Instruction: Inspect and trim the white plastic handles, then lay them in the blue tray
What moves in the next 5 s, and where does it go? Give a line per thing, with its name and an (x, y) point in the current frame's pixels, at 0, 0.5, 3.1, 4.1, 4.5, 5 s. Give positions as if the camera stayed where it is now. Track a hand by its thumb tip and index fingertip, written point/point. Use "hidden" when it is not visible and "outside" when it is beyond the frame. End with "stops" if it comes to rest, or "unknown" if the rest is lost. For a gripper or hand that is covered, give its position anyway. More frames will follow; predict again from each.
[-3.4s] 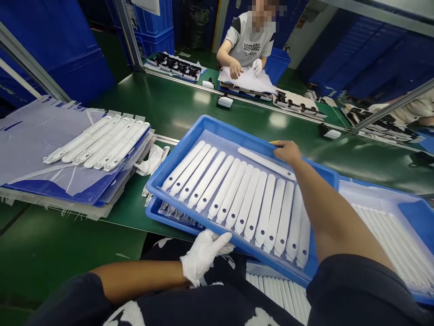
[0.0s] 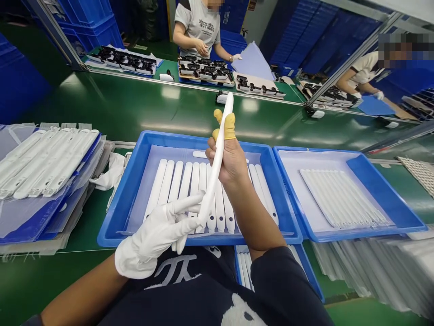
white plastic handle: (217, 163) (206, 169) (137, 187) stops
white plastic handle: (155, 191) (155, 191) (160, 182) hidden (197, 170) (187, 165)
left hand: (202, 216)/(205, 197) (193, 207)/(203, 223) unknown
right hand: (227, 109)/(214, 109) (220, 117)/(211, 110) (168, 176)/(162, 181) (202, 144)/(157, 150) (204, 124)/(192, 117) (201, 128)/(200, 111)

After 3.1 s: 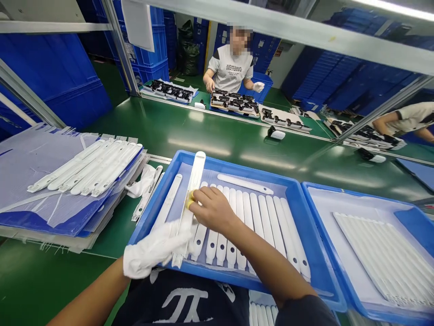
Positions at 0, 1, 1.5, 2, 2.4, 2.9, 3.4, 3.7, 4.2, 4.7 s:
white plastic handle: (189, 208) (257, 249) (249, 219) (243, 214) (258, 217) (245, 222) (180, 206) (187, 215) stops
white plastic handle: (196, 218) (196, 218) (196, 218) (196, 218) (196, 218) (196, 218) (196, 218) (198, 211) (243, 204) (264, 223)
right hand: (193, 201)/(186, 206) (247, 189)/(201, 184) (239, 162)/(229, 155) (236, 165)/(236, 150) (248, 186)/(236, 175) (237, 184)/(213, 175) (189, 215)/(183, 219) (198, 207)/(193, 208) (236, 187)/(213, 168) (245, 190)/(203, 187)

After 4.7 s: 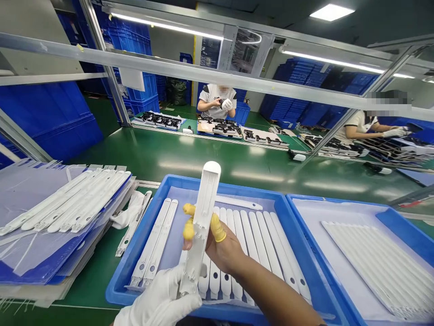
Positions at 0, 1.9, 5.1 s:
white plastic handle: (200, 234) (187, 224) (169, 244)
white plastic handle: (181, 241) (181, 241) (205, 257)
left hand: (199, 293)/(198, 286) (181, 251)/(180, 226) (206, 319)/(202, 316)
right hand: (214, 208)/(179, 208) (188, 217)/(187, 197) (209, 215)/(200, 206)

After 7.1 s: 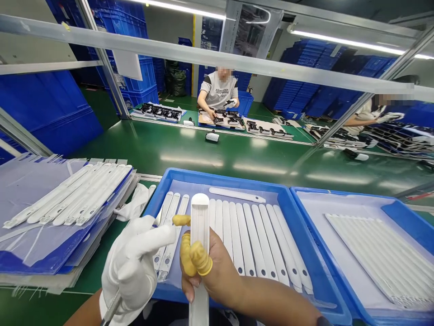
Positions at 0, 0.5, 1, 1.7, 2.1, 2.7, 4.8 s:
slim metal trimming knife: (134, 259) (156, 274) (158, 279) (160, 275) (159, 276) (158, 278) (162, 270)
right hand: (193, 243)/(170, 221) (172, 274)/(169, 227) (165, 273)/(174, 234) (165, 274)/(174, 235) (165, 275)/(174, 235) (159, 280)/(172, 235) (166, 312)/(168, 232)

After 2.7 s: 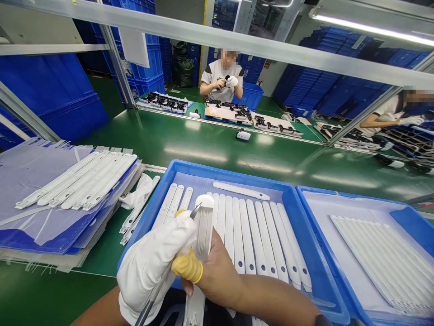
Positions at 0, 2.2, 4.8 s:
white plastic handle: (201, 258) (201, 258) (232, 225)
left hand: (176, 237)/(182, 215) (182, 251)/(184, 235) (142, 186)/(148, 178)
right hand: (168, 273)/(179, 227) (175, 305)/(175, 224) (241, 167)/(228, 165)

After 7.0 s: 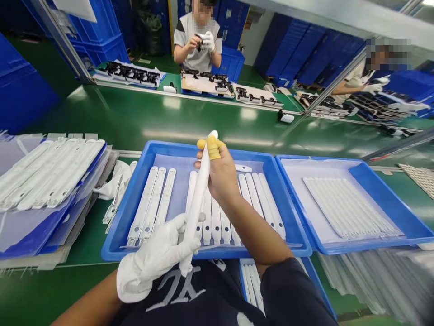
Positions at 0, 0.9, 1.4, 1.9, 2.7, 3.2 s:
white plastic handle: (199, 199) (170, 204) stops
white plastic handle: (190, 195) (190, 194) (204, 196) (205, 203) (205, 175) (199, 169)
left hand: (203, 234)/(205, 219) (180, 210)/(179, 196) (208, 240)/(208, 242) (204, 253)/(208, 238) (191, 225)/(195, 247) (190, 221)/(199, 242)
right hand: (207, 128)/(206, 141) (196, 189)/(189, 192) (226, 159)/(183, 148) (220, 169)/(185, 154) (219, 122)/(204, 125) (199, 142)/(200, 121)

